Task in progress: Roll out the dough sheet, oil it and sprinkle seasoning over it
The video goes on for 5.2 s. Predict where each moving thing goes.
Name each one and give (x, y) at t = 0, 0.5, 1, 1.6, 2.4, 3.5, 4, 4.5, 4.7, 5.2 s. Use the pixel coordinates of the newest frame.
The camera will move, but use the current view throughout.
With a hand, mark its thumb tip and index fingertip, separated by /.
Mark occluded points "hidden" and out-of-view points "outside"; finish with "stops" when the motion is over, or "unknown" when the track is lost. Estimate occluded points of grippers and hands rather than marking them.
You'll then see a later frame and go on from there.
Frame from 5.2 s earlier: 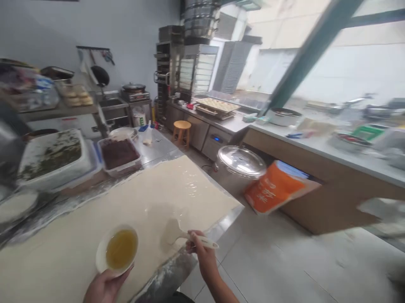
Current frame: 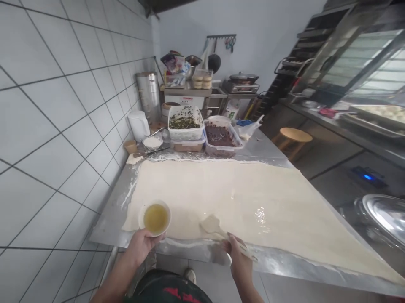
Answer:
white bowl of oil: (155, 219) (153, 208) (139, 208) (107, 208) (106, 212) (122, 205) (119, 206) (112, 210) (108, 211) (111, 201)
cream pastry brush: (225, 237) (162, 210) (212, 216) (155, 196) (190, 208) (211, 233) (183, 211) (223, 196) (178, 192) (177, 177)
left hand: (155, 233)/(158, 222) (151, 221)/(155, 208) (137, 221)/(139, 208) (107, 222)/(108, 209) (107, 224)/(107, 209) (123, 217)/(121, 202) (120, 220)/(118, 205) (114, 221)/(113, 209) (109, 221)/(109, 211) (108, 210)/(113, 201)
right hand: (231, 236)/(228, 235) (165, 207)/(164, 209) (222, 219)/(221, 218) (156, 194)/(157, 194) (192, 205)/(193, 207) (215, 233)/(213, 233) (179, 209)/(177, 210) (225, 192)/(223, 195) (181, 191)/(180, 193) (179, 175)/(181, 176)

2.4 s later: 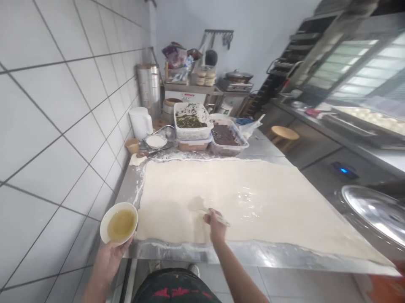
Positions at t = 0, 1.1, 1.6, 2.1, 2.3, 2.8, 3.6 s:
white bowl of oil: (120, 225) (136, 215) (132, 217) (126, 222) (120, 223) (122, 211) (146, 207)
cream pastry brush: (208, 212) (233, 238) (200, 215) (236, 197) (191, 195) (188, 179) (198, 191)
left hand: (123, 239)/(119, 220) (140, 230)/(133, 211) (137, 233)/(130, 214) (131, 236)/(125, 220) (125, 236)/(120, 222) (122, 223)/(124, 211) (150, 218)/(148, 207)
right hand: (210, 210)/(209, 211) (239, 238)/(235, 238) (197, 214)/(193, 215) (239, 194)/(237, 196) (195, 194)/(193, 195) (191, 176)/(192, 178) (206, 186)/(205, 188)

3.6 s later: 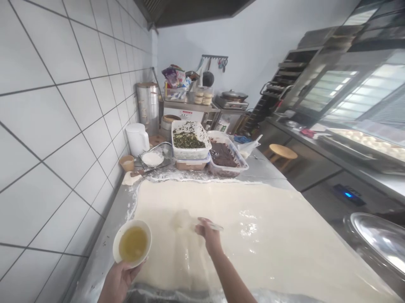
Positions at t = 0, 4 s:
cream pastry brush: (194, 223) (173, 206)
left hand: (136, 260)/(135, 243) (129, 256)/(130, 249)
right hand: (203, 218)/(202, 219) (173, 203)/(172, 204)

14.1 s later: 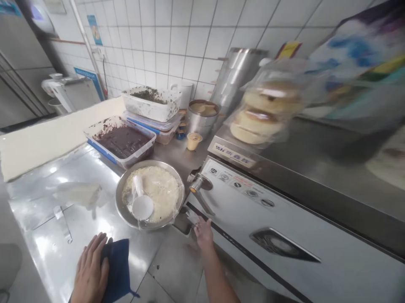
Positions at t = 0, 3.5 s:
dark blue cloth: (116, 268) outside
left hand: (107, 258)/(108, 237) outside

